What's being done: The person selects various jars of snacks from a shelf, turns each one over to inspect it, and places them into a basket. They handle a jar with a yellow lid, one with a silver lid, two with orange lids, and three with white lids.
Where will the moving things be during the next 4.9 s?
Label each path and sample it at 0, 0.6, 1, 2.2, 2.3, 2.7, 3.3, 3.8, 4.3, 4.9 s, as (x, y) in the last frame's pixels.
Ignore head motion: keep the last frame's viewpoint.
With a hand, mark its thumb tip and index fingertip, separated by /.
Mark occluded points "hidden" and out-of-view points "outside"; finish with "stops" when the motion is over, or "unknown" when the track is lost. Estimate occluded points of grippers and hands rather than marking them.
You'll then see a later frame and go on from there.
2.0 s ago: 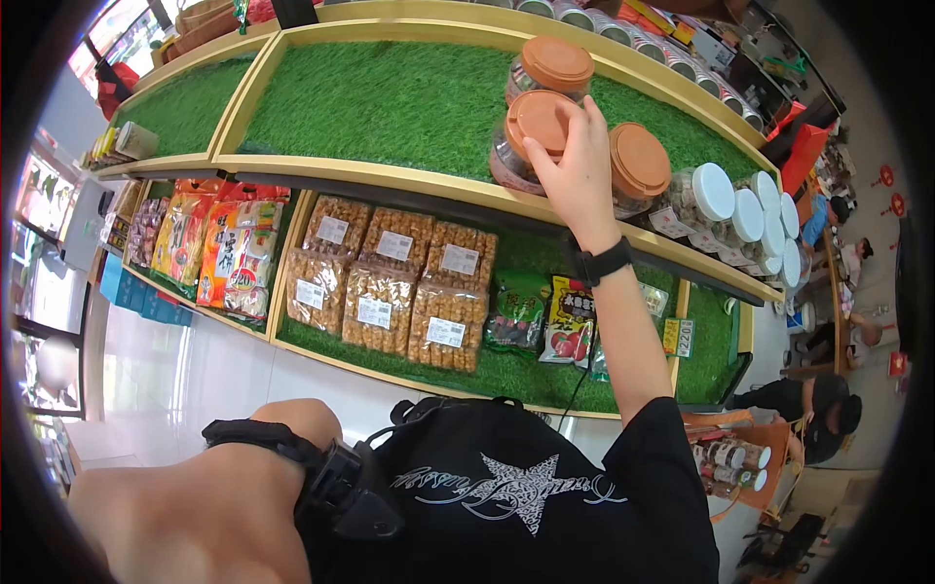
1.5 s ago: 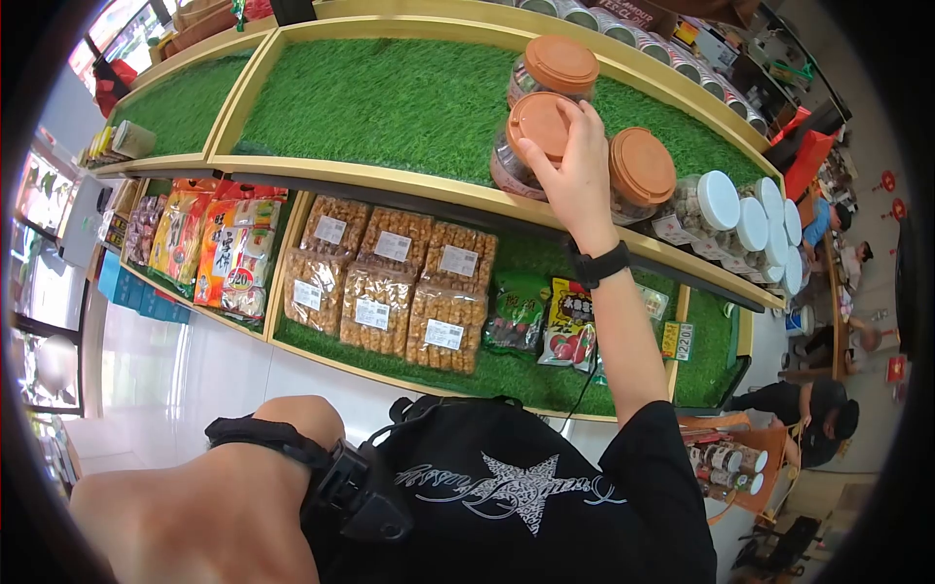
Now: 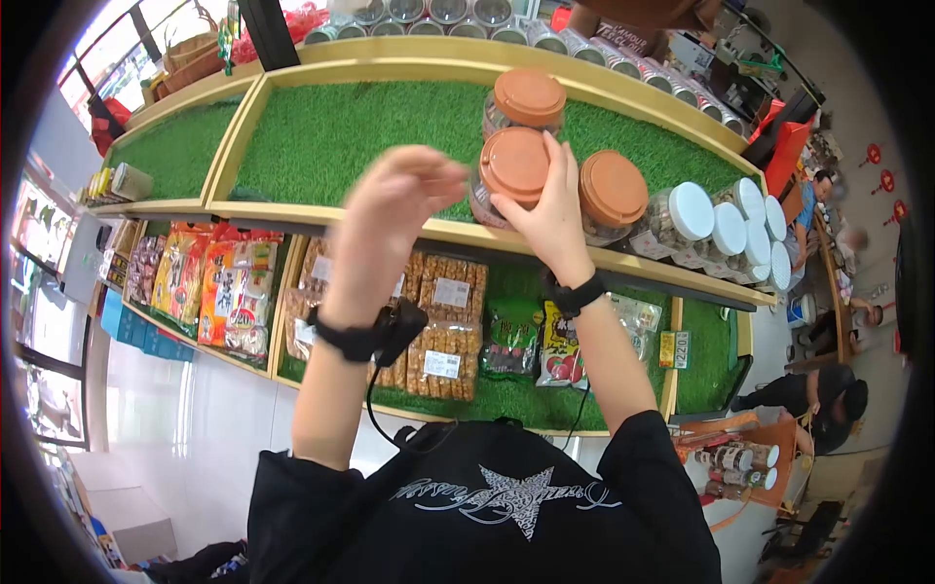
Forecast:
clear snack jar with orange lid: (510, 174) (512, 176) (588, 283) (706, 581) (707, 583) (728, 565) (760, 517) (734, 495) (711, 482) (709, 476)
left hand: (391, 197)/(413, 167) (503, 222)/(479, 145) (547, 349)/(536, 230) outside/(728, 562) outside/(729, 565) (719, 574)/(742, 549) (764, 516)/(769, 498) (739, 495)/(733, 482) (719, 487)/(714, 473) (707, 485)/(701, 480)
right hand: (503, 197)/(552, 136) (513, 219)/(569, 141) (573, 364)/(683, 266) outside outside (717, 582)/(728, 579) (752, 532)/(754, 532) (733, 507)/(727, 507) (711, 489)/(704, 488) (715, 489)/(708, 487)

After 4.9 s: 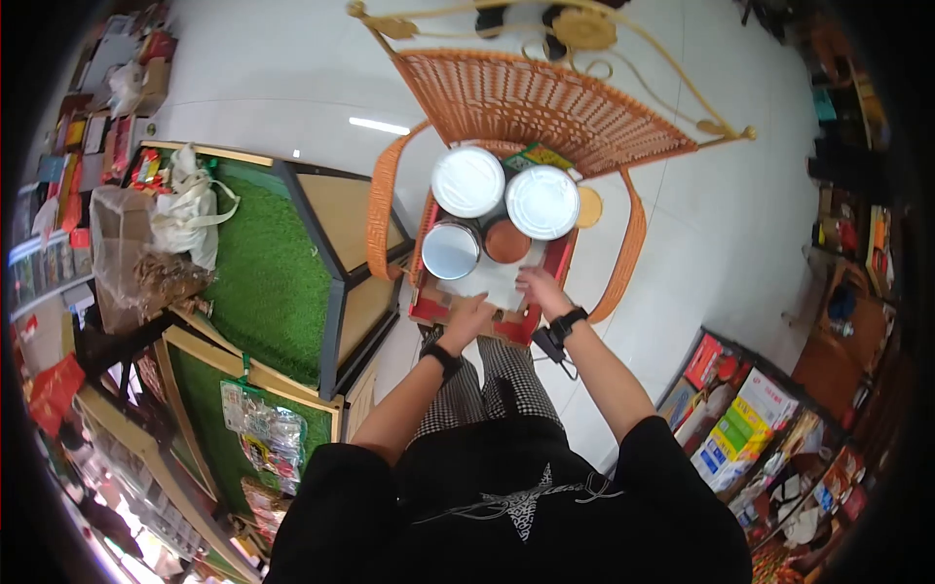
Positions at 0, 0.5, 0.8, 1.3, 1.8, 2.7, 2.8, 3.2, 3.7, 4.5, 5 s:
clear snack jar with orange lid: (194, 548) (194, 548) (194, 548) (194, 548) (194, 548) (194, 548) (194, 548) (194, 548) (193, 548) outside (255, 578)
left hand: (488, 307)/(485, 294) (397, 404)/(387, 374) (364, 499)/(347, 476) outside/(368, 578) outside (283, 569)/(277, 560) (273, 568)/(267, 560) (236, 576)/(224, 566) (206, 556)/(191, 545) outside outside/(252, 572)
right hand: (521, 272)/(518, 268) (474, 359)/(468, 354) (396, 438)/(391, 429) (350, 567)/(346, 560) (339, 577)/(336, 571) (249, 553)/(247, 548) (246, 555)/(243, 549) (226, 569)/(214, 559) (210, 554)/(190, 537) outside/(212, 582) outside/(257, 577)

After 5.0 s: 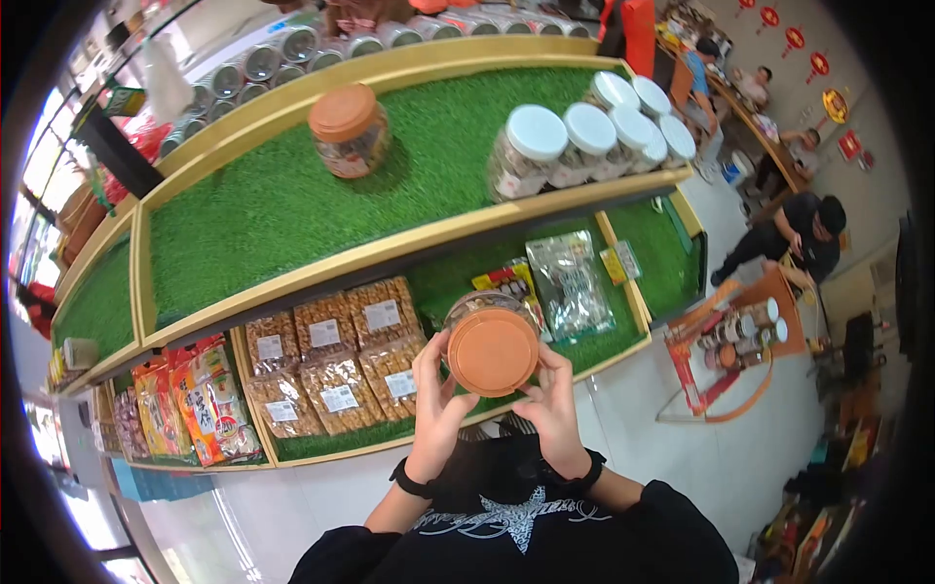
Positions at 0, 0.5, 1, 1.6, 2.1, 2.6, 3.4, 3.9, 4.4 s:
clear snack jar with orange lid: (491, 346) (634, 385) (750, 429) (769, 438) (796, 385) (782, 369) (741, 356) stops
left hand: (473, 397)/(445, 336) (603, 428)/(614, 359) (730, 452)/(746, 407) (760, 446)/(771, 418) (791, 384)/(798, 364) (777, 365)/(778, 353) (749, 357)/(737, 346) (746, 357)/(735, 344) (742, 357)/(727, 350)
right hand: (517, 406)/(539, 345) (633, 439)/(660, 400) (742, 465)/(756, 445) (762, 466)/(768, 458) (795, 405)/(796, 404) (788, 384)/(787, 382) (749, 366)/(743, 365) (749, 361)/(743, 361) (747, 368)/(742, 370)

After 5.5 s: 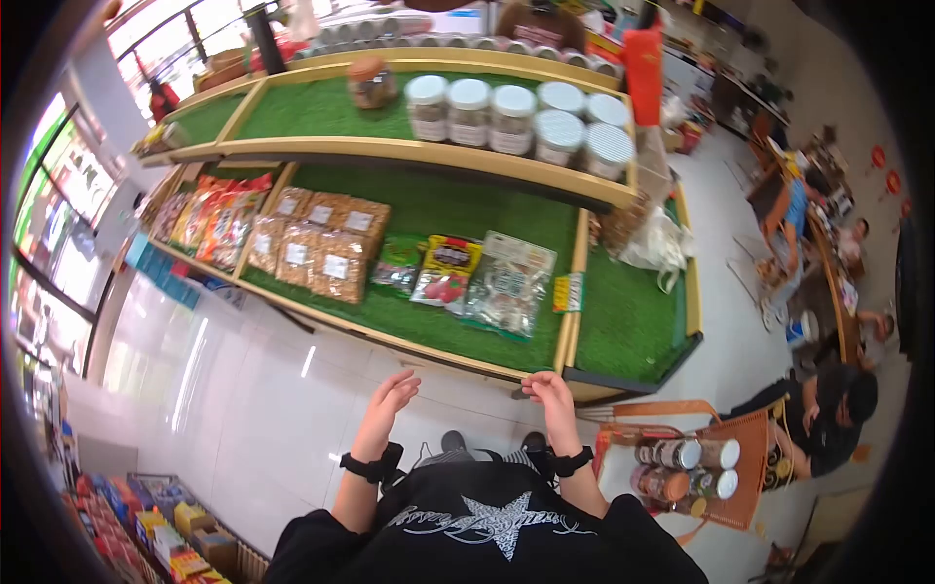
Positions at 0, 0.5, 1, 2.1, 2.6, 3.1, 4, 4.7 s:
clear snack jar with orange lid: (371, 82) (371, 82) (371, 82) (371, 82) (369, 78) (343, 86) (354, 207) (502, 560)
left hand: (405, 389)/(413, 374) (294, 374)/(312, 366) (277, 280)/(295, 277) (297, 94)/(313, 87) (350, 97)/(352, 83) (321, 100)/(331, 83) (299, 231)/(344, 178) (440, 542)/(520, 527)
right hand: (537, 384)/(531, 379) (430, 324)/(426, 314) (377, 235)/(372, 232) (336, 91)/(355, 78) (369, 70)/(387, 69) (332, 95)/(360, 78) (307, 239)/(370, 225) (439, 578)/outside

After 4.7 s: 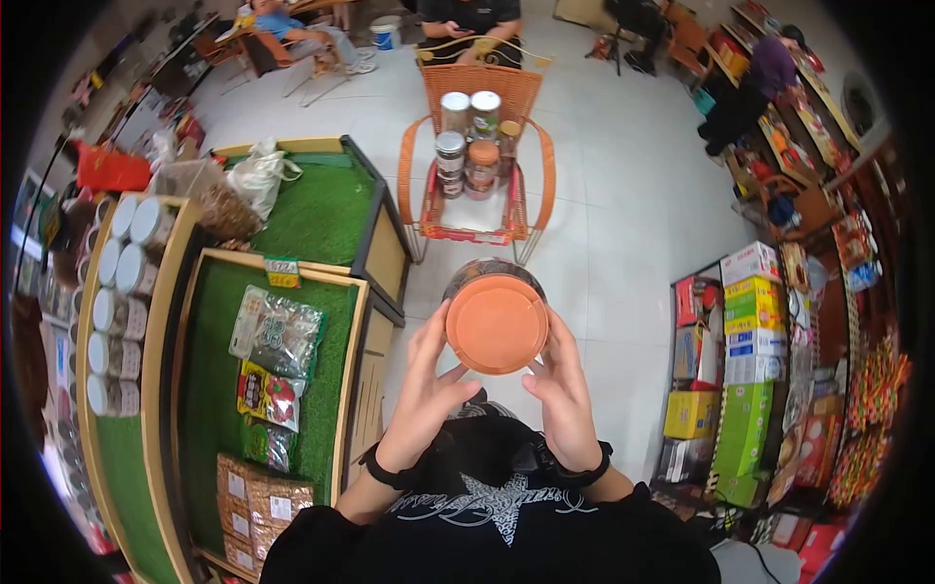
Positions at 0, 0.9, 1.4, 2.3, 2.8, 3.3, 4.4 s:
clear snack jar with orange lid: (495, 317) (495, 137) (488, 122) (488, 133) stops
left hand: (475, 388)/(446, 304) (475, 158)/(469, 119) (477, 134)/(465, 123) (482, 129)/(475, 132) (481, 130)/(466, 142) (456, 129)/(451, 136) (354, 302)/(343, 302)
right hand: (524, 382)/(546, 312) (509, 166)/(530, 147) (502, 126)/(510, 123) (501, 134)/(502, 136) (493, 136)/(503, 140) (503, 125)/(515, 121) (401, 240)/(395, 243)

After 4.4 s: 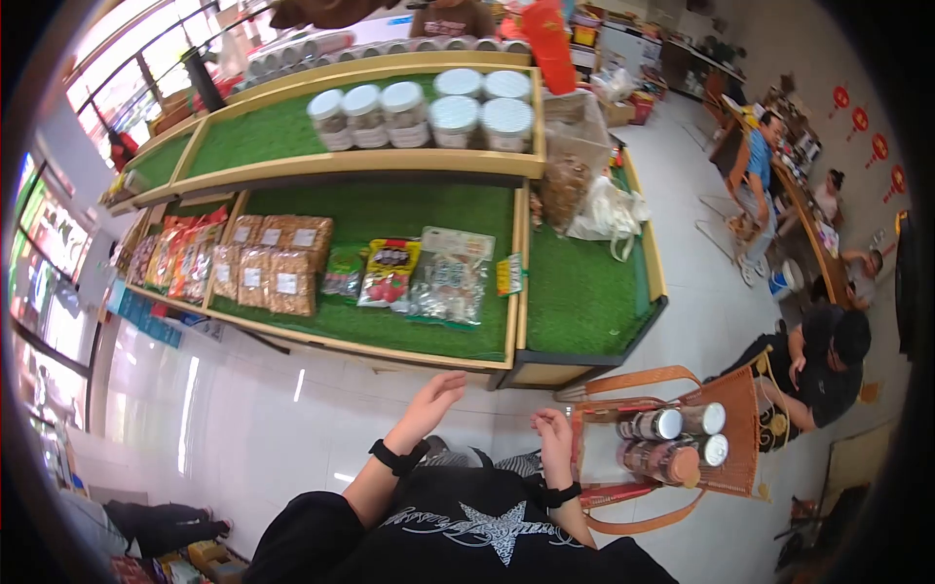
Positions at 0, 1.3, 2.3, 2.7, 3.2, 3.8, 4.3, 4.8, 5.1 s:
clear snack jar with white lid: (330, 120) (330, 120) (288, 120) (298, 193) (330, 249) (440, 444) (516, 570) (633, 542) (667, 499)
left hand: (460, 391)/(464, 373) (290, 218)/(300, 209) (274, 159)/(274, 117) (276, 231)/(292, 187) (291, 282)/(329, 232) (381, 447)/(442, 410) (476, 556)/(527, 543) (605, 538)/(644, 522) (645, 499)/(675, 481)
right hand: (540, 419)/(537, 413) (355, 181)/(352, 170) (279, 161)/(304, 118) (282, 235)/(312, 198) (293, 287)/(343, 266) (379, 470)/(452, 474) outside (589, 559)/(628, 561) (635, 517)/(662, 521)

